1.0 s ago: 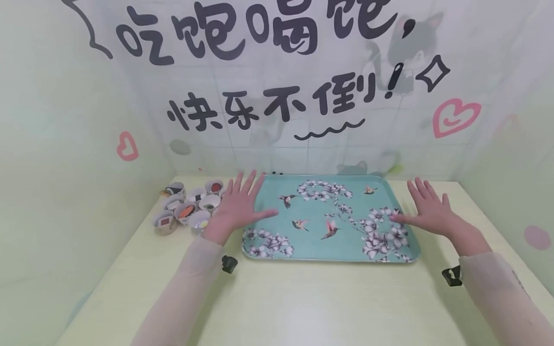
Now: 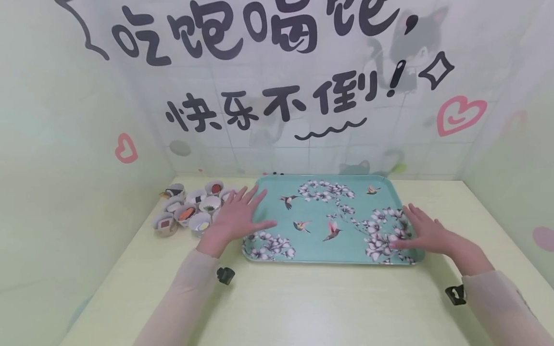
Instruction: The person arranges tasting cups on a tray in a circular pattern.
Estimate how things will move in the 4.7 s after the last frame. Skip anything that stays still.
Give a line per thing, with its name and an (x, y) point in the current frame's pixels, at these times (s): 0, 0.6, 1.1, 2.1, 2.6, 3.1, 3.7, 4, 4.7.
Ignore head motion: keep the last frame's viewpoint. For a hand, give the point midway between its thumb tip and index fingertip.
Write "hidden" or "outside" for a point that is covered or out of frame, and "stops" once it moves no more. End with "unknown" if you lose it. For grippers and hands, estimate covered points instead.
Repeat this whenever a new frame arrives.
left hand: (263, 205) (256, 208) (226, 211) (158, 205) (146, 214) unknown
right hand: (390, 226) (390, 241) unknown

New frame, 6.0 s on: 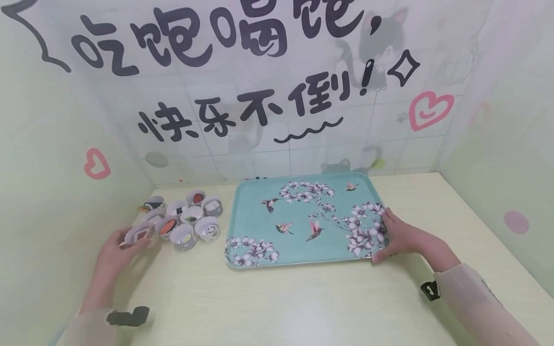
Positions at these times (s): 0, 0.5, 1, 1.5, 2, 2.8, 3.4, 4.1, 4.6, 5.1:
small white cup with red square piece: (139, 236) (142, 233) (149, 228) (162, 224) (176, 221) (196, 218) (204, 215) (220, 211) (231, 206) (243, 202)
left hand: (134, 233) (136, 230) (146, 225) (159, 222) (173, 219) (191, 216) (197, 215) (213, 210) (226, 206) (237, 201)

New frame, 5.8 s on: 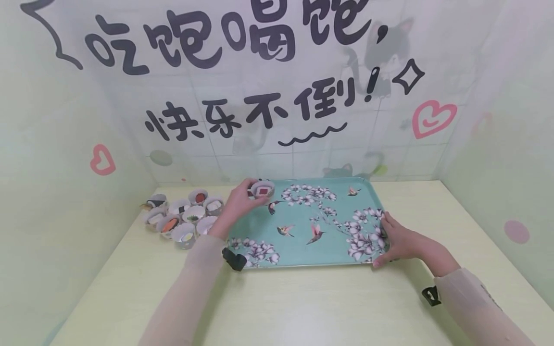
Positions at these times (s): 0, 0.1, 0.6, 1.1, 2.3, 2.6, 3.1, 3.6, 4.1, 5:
small white cup with red square piece: (262, 190) (265, 189) (274, 182) (283, 177) (299, 183) stops
left hand: (256, 190) (259, 189) (269, 182) (278, 178) (293, 183) (294, 185) (293, 184) (289, 181) (283, 179) (289, 174)

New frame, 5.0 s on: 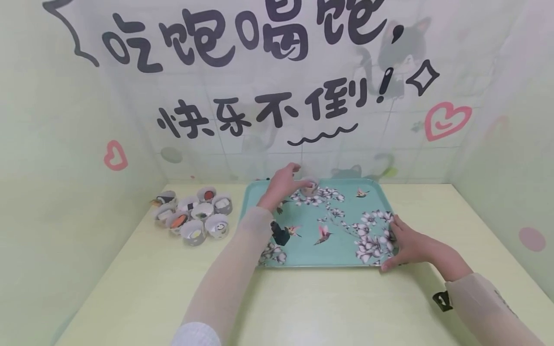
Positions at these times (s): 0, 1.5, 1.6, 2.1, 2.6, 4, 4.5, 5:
left hand: (298, 174) (288, 190) (287, 191) (282, 193) (273, 194) (214, 210) (190, 218) (181, 225)

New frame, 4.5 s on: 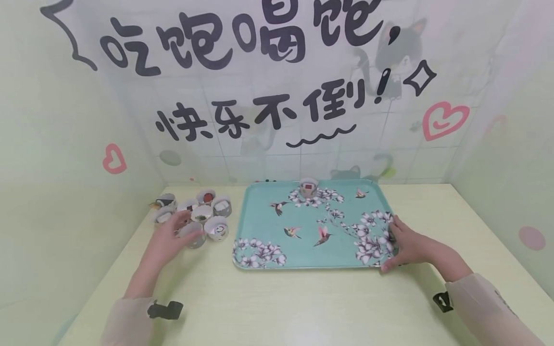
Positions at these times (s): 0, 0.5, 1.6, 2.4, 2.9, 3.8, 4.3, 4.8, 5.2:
small white cup with yellow piece: (193, 235) (193, 235) (193, 235) (197, 236) (198, 237) (194, 233) (196, 229) (201, 227) (207, 226)
left hand: (189, 220) (180, 228) (180, 234) (189, 235) (191, 233) (190, 231) (192, 228) (197, 226) (203, 225)

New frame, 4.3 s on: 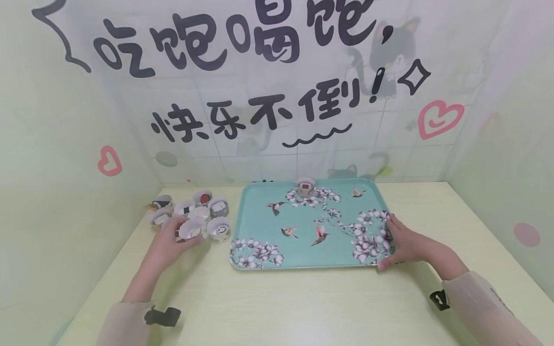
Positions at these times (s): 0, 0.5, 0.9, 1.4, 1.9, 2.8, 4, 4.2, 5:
small white cup with yellow piece: (192, 231) (197, 228) (203, 227) (213, 226) (222, 225) (251, 220) (289, 206) (295, 203) (313, 193)
left hand: (188, 229) (194, 227) (200, 226) (208, 224) (218, 223) (246, 219) (284, 205) (290, 202) (307, 191)

